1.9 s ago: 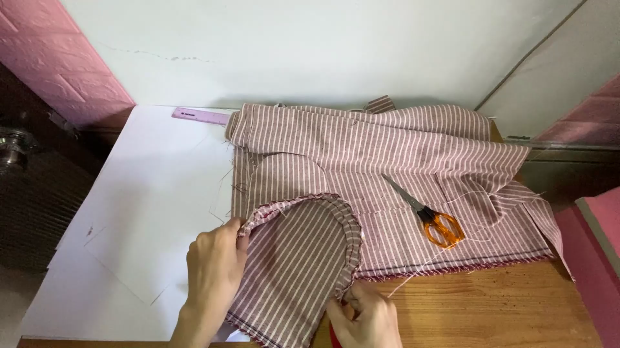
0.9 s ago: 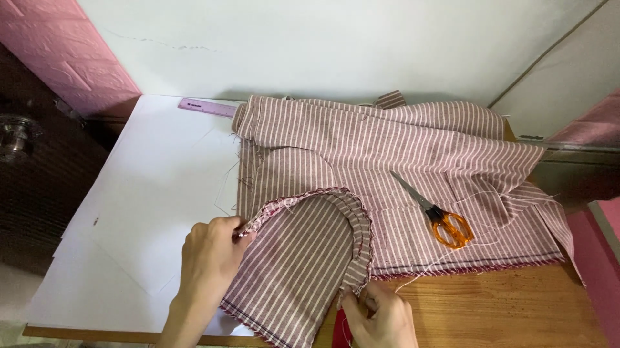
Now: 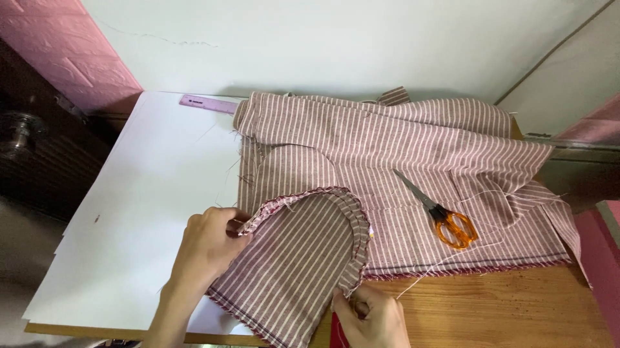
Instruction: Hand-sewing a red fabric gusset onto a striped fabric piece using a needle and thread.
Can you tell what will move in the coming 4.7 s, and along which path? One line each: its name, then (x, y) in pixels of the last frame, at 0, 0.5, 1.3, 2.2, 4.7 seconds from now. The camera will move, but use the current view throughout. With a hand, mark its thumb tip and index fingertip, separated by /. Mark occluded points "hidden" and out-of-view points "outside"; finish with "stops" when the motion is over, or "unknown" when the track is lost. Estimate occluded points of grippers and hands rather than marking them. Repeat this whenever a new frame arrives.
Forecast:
striped fabric piece with red zipper gusset: (296, 256) (301, 254) (311, 248) (310, 235) (328, 239)
left hand: (250, 234)/(252, 228) (256, 244)/(253, 223) (273, 256)/(264, 234) (270, 242)/(255, 216) (254, 239)/(252, 216)
right hand: (335, 297)/(348, 319) (336, 294)/(350, 314) (363, 278)/(375, 291) (358, 243)/(358, 251) unknown

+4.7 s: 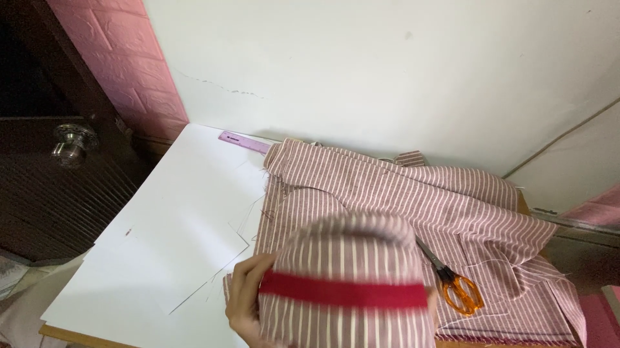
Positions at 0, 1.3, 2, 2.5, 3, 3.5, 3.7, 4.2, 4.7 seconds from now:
striped fabric piece with red zipper gusset: (344, 285) (311, 272) (309, 272) (311, 270) (309, 268) (312, 272) stops
left hand: (277, 275)/(279, 253) (262, 263)/(260, 257) (267, 263)/(260, 251) (266, 262)/(260, 269) (263, 258)/(261, 266) (265, 264)/(262, 251) (272, 263)/(262, 272) (266, 267)/(263, 262) (267, 262)/(262, 262)

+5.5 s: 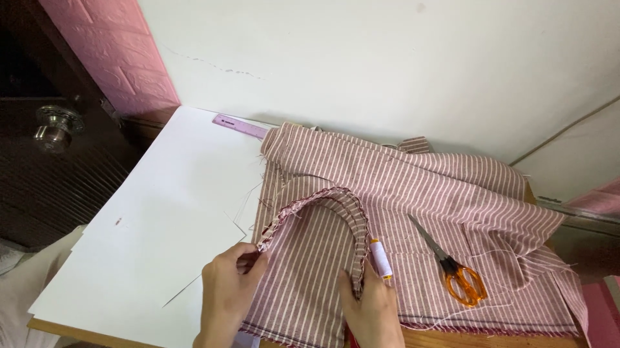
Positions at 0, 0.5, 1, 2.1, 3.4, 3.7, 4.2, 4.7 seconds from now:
striped fabric piece with red zipper gusset: (309, 263) (310, 264) (311, 264) (315, 263) (321, 263) stops
needle with white thread: (488, 251) (488, 251) (488, 251) (488, 251) (488, 251) (370, 234) (349, 213) (351, 209)
left hand: (267, 256)/(266, 259) (272, 260)/(268, 257) (266, 261)/(268, 257) (267, 252)/(272, 253) (272, 249)/(279, 249) (280, 247)/(284, 245) (279, 254)/(280, 240) (278, 256)/(280, 239)
right hand: (343, 274)/(347, 282) (340, 286)/(382, 271) (348, 292)/(361, 313) (351, 291)/(377, 317) (456, 282)/(447, 259) (386, 265)/(365, 228) (350, 226)/(340, 215) (350, 219)/(345, 206)

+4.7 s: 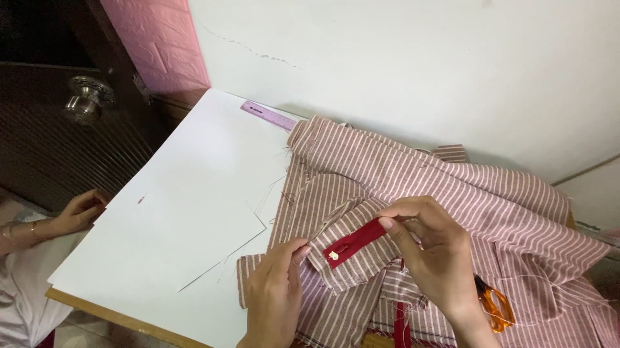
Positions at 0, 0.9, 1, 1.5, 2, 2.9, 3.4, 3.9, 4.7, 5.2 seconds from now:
striped fabric piece with red zipper gusset: (347, 269) (350, 270) (351, 270) (336, 272) (365, 230) (367, 234) (367, 237) (367, 240) stops
needle with white thread: (380, 216) (387, 211) (362, 220) (325, 243) (323, 250) (319, 252) (318, 252) (317, 253) (312, 255) (311, 256)
left hand: (301, 257)/(305, 239) (302, 258)/(306, 241) (303, 259)/(306, 241) (301, 262)/(305, 239) (300, 264)/(303, 270) (304, 261)/(307, 266) (303, 261)/(303, 278) (303, 263)/(303, 278) (298, 262)/(299, 260) (308, 261)/(300, 260)
right hand: (385, 229)/(382, 215) (395, 226)/(391, 211) (383, 227)/(372, 215) (363, 251)/(332, 243) (337, 263)/(331, 246) (335, 265)/(329, 249) (330, 267)/(326, 252) (326, 268)/(325, 254) (322, 270)/(320, 259) (323, 271)/(318, 259)

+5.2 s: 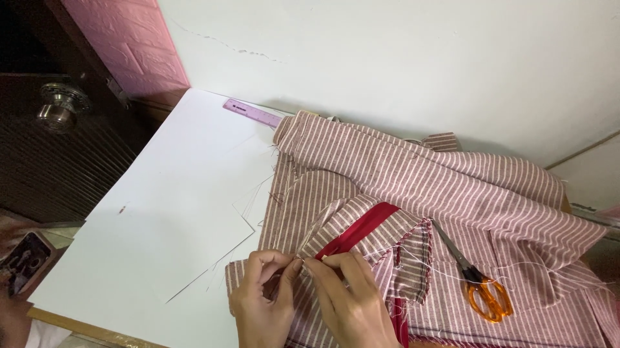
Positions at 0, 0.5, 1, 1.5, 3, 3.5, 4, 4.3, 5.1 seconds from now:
striped fabric piece with red zipper gusset: (355, 242) (354, 241) (348, 265) (347, 265) (337, 261) stops
needle with white thread: (300, 259) (300, 259) (478, 198) hidden (515, 271) stops
left hand: (297, 264)/(289, 264) (295, 264)/(289, 264) (295, 269)/(292, 246) (311, 283)/(295, 248) (282, 259)/(281, 260) (288, 262)/(283, 270) (288, 242)/(283, 234) (291, 241)/(285, 216) (292, 260)/(283, 258)
right hand: (314, 273)/(308, 262) (312, 273)/(306, 261) (484, 218)/(480, 206) (419, 252)/(419, 206) (379, 230)/(378, 232) (381, 223)/(384, 237) (381, 231)/(381, 230) (382, 231)/(382, 242) (375, 230)/(384, 257)

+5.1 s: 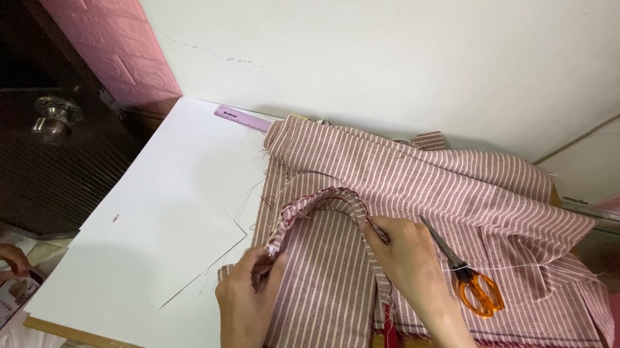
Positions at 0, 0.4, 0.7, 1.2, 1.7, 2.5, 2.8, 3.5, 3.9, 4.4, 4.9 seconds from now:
striped fabric piece with red zipper gusset: (325, 263) (327, 264) (329, 265) (331, 264) (329, 265) (361, 261) (382, 262) (401, 280) (385, 278) (429, 293) (482, 264)
left hand: (283, 262)/(275, 261) (279, 277)/(276, 275) (285, 282)/(286, 276) (284, 277)/(281, 263) (278, 280)/(276, 267) (324, 306)/(322, 286) (360, 313)/(359, 295) (396, 316)/(393, 309) (404, 327)/(401, 326) (344, 300)/(346, 249) (320, 230)/(352, 213)
right hand: (364, 229)/(373, 256) (363, 230)/(372, 256) (362, 229)/(369, 253) (362, 233)/(375, 231) (373, 221)/(383, 202) (334, 286)/(338, 280) (367, 299)/(376, 322) (414, 312)/(410, 301) (414, 338)/(418, 323) outside outside

